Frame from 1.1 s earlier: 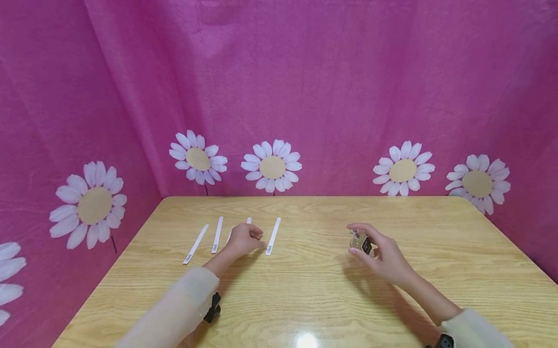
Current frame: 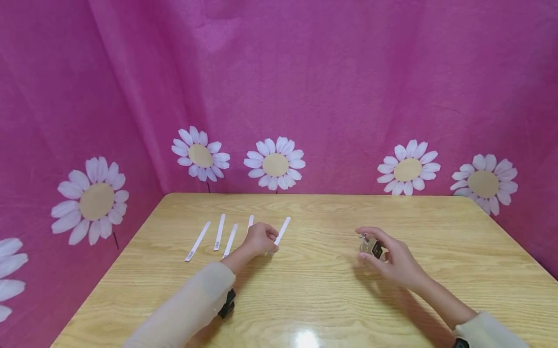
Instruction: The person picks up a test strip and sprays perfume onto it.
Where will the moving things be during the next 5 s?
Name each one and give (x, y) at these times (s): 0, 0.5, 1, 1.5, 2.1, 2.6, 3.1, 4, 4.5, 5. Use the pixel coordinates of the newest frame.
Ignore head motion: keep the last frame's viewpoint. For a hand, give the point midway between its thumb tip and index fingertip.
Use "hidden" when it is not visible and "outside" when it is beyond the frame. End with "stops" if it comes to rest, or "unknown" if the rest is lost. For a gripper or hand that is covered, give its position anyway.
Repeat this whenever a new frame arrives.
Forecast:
white paper test strip: (281, 234) (293, 238) (294, 239) (298, 241) (297, 242) (295, 240) (295, 239) (291, 235) (281, 231) (276, 231)
small glass perfume bottle: (371, 247) (370, 248) (372, 249) (372, 250) (362, 248) (344, 238) (341, 233) (349, 234) (350, 239) (338, 238)
left hand: (282, 241) (284, 240) (284, 241) (284, 240) (286, 246) (290, 248) (292, 247) (289, 243) (281, 239) (277, 238)
right hand: (358, 239) (357, 240) (360, 241) (360, 242) (349, 240) (334, 230) (329, 225) (338, 225) (345, 229) (334, 233)

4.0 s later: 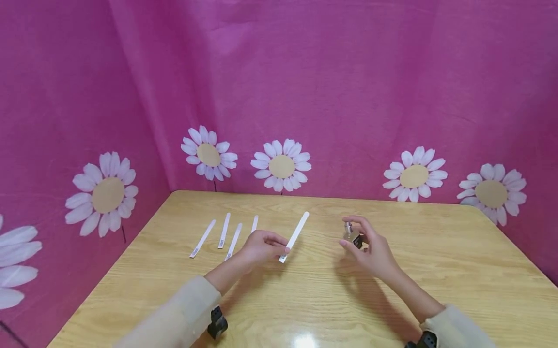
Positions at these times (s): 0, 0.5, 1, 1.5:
white paper test strip: (295, 236) (285, 232) (280, 232) (276, 238)
small glass perfume bottle: (353, 238) (354, 242) (342, 242) (333, 246)
left hand: (292, 245) (285, 240) (281, 239) (279, 245)
right hand: (343, 228) (349, 233) (338, 236) (330, 238)

